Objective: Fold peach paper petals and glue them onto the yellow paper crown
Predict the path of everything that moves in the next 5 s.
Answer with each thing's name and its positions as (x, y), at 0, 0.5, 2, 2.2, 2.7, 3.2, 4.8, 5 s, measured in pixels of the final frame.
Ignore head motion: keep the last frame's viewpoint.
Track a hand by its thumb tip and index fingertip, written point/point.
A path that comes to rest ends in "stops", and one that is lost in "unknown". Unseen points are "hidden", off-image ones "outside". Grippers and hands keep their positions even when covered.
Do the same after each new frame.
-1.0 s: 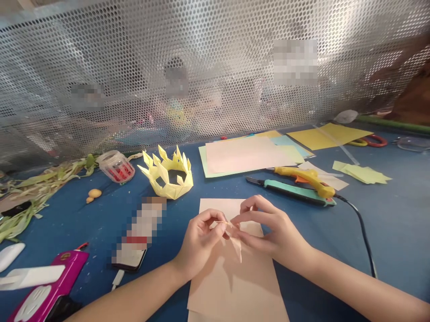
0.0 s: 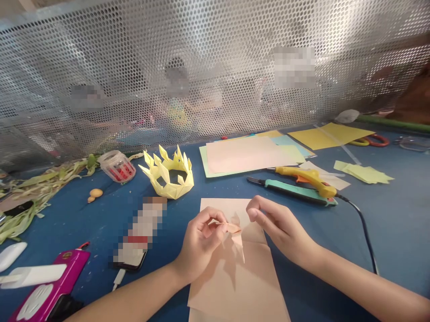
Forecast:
folded peach paper flower: (234, 233) (236, 233) (228, 220) (228, 220) (231, 227) (232, 229) (228, 223) (228, 222)
yellow hot glue gun: (308, 177) (308, 177) hidden (304, 145) (277, 191) (269, 197) (273, 194) (273, 194)
left hand: (227, 223)/(224, 229) (229, 224)/(226, 232) (220, 215)/(217, 217) (220, 214)/(216, 217) (224, 219)/(221, 225) (224, 221)/(221, 226) (221, 215)/(217, 220) (221, 215)/(216, 220)
right hand: (249, 209)/(255, 224) (244, 215)/(244, 224) unknown

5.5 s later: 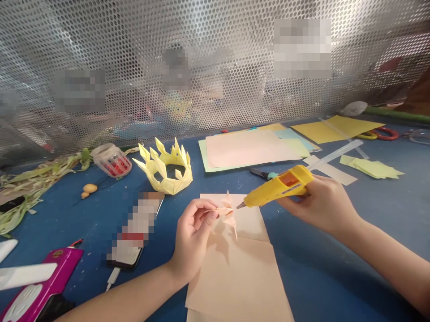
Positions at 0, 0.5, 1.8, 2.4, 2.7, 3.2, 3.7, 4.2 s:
yellow hot glue gun: (281, 186) (294, 185) (289, 194) (288, 200) (292, 196) (295, 192) (291, 200) (291, 198)
right hand: (283, 189)/(294, 197) (283, 185)/(283, 179) (284, 184)/(274, 182) (285, 187)/(267, 179) (286, 183)/(271, 174) (289, 181)/(274, 170) (287, 185)/(268, 176) (291, 184)/(269, 175)

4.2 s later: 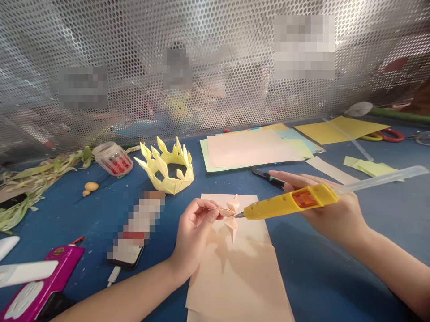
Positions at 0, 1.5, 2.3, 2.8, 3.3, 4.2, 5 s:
folded peach paper flower: (230, 216) (236, 230) (229, 232) (234, 259) (253, 304) (305, 321) outside
yellow hot glue gun: (294, 201) hidden (343, 174) stops
yellow paper crown: (167, 169) (167, 169) (163, 169) (234, 195) (242, 204) (242, 204) (247, 206)
left hand: (218, 205)/(216, 212) (224, 222)/(220, 228) (219, 225)/(215, 231) (227, 248)/(216, 266) (257, 306)/outside outside (229, 236)/(235, 218)

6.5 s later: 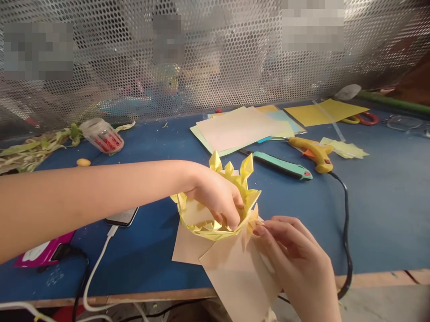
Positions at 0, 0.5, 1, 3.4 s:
folded peach paper flower: (251, 224) (251, 221) (249, 221) (230, 243)
yellow paper crown: (216, 202) (216, 202) (215, 203) (207, 211)
left hand: (235, 236)/(241, 232) (239, 236)/(244, 235) (235, 237)/(233, 227) outside/(192, 266)
right hand: (260, 227)/(259, 234) (258, 226)/(255, 230) (256, 225)/(251, 229) (226, 263)/(213, 256)

